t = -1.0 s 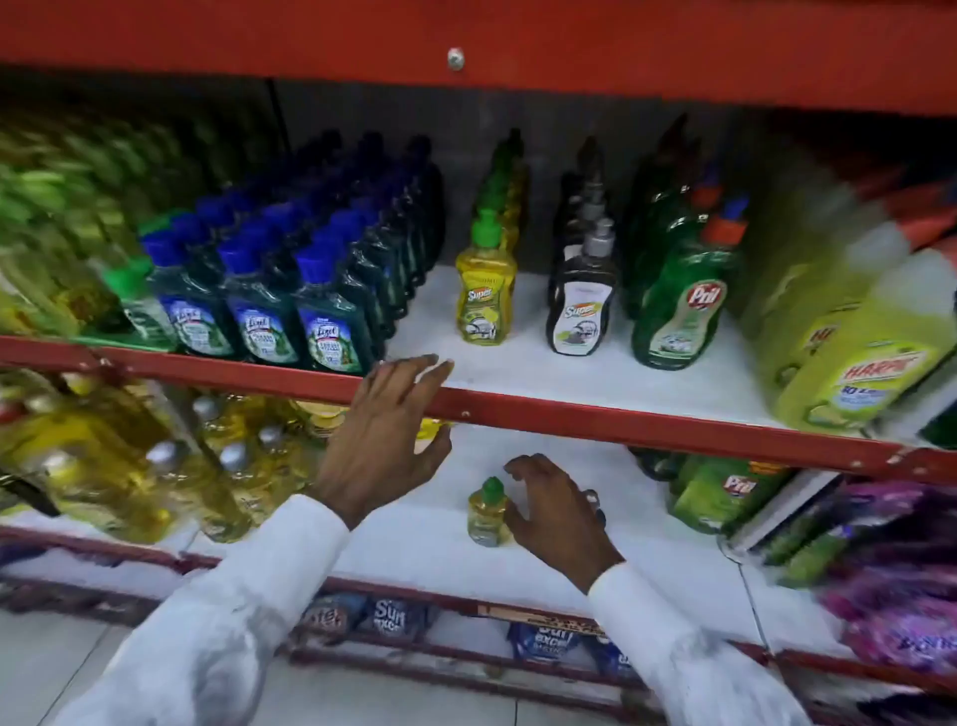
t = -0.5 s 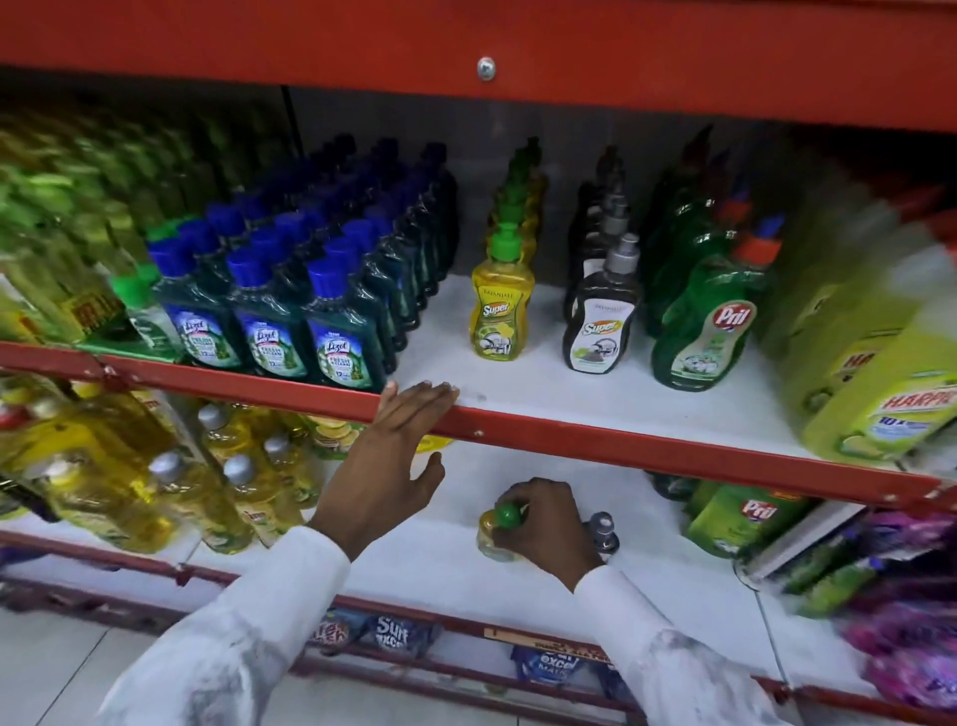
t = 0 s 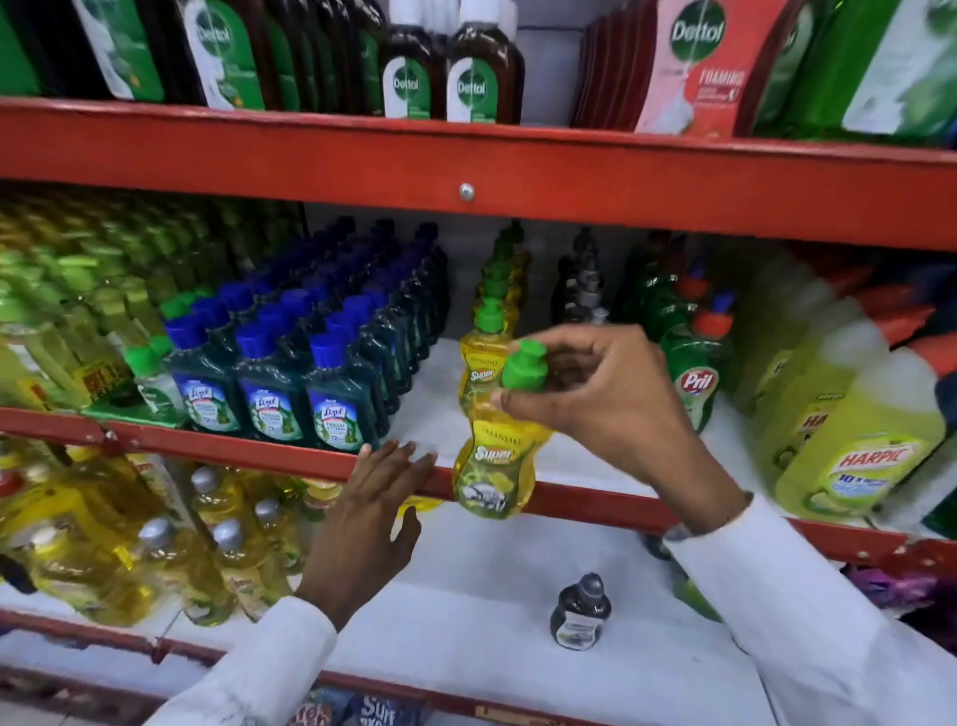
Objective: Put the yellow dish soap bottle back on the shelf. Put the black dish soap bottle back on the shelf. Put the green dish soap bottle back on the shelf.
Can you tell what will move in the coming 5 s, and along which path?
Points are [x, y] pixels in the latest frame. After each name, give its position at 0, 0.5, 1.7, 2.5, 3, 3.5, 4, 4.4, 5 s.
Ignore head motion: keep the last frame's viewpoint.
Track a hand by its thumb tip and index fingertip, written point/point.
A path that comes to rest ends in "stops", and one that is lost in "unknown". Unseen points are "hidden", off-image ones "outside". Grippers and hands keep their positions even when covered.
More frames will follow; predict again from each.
yellow dish soap bottle with green cap: [501, 445] [468, 406] stops
black dish soap bottle with grey cap: [580, 615] [580, 615] [595, 618] [594, 421] [583, 418] stops
green Pril dish soap bottle: hidden hidden outside outside outside outside outside outside [704, 419]
left hand: [410, 514]/[431, 454] [415, 521]/[434, 453] [516, 563]/[528, 471] [521, 567]/[528, 472] [533, 568]/[536, 476] [714, 583]/[716, 510] [701, 579]/[720, 506] [687, 578]/[716, 505] [623, 569]/[636, 497]
right hand: [494, 407]/[510, 363] [451, 371]/[472, 335] [595, 605]/[593, 589] [594, 383]/[608, 363] [595, 388]/[616, 341] outside outside outside [666, 431]/[733, 412]

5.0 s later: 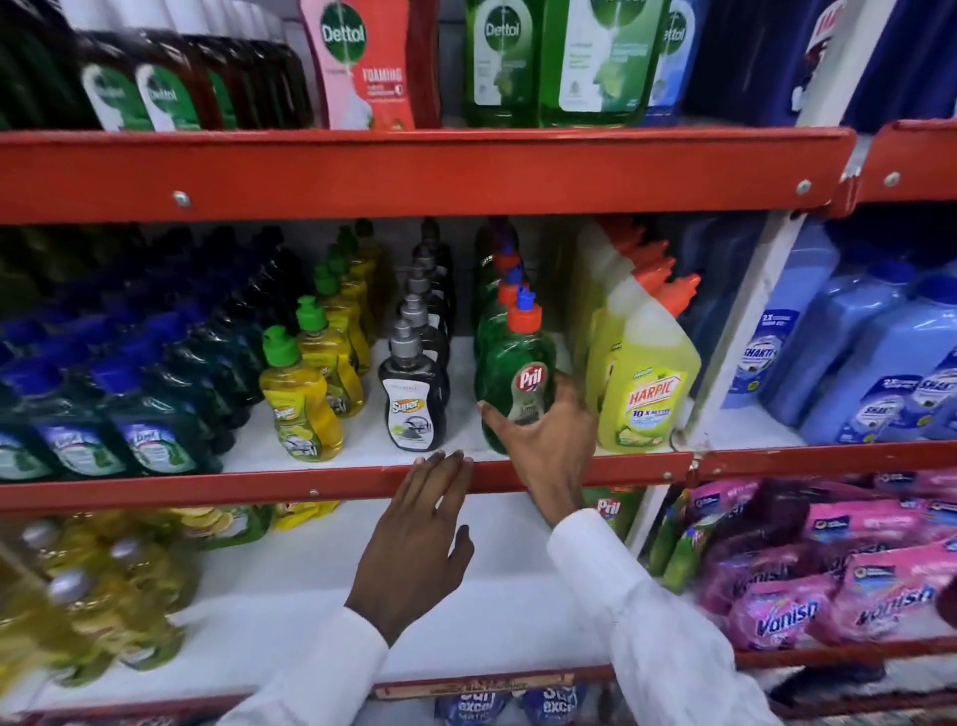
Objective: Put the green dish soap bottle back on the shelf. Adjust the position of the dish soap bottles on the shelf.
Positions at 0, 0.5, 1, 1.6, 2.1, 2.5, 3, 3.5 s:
left hand: [462, 532]/[467, 464] [489, 445]/[484, 399] [496, 430]/[484, 397] [496, 434]/[487, 404] [395, 426]/[391, 389] [410, 430]/[403, 399] [286, 436]/[286, 413] [301, 445]/[294, 410]
right hand: [480, 398]/[544, 372] [520, 432]/[544, 385] [536, 426]/[544, 396] [546, 426]/[563, 398] [433, 430]/[434, 392] [435, 427]/[435, 394] [414, 430]/[409, 412] [338, 442]/[328, 418]

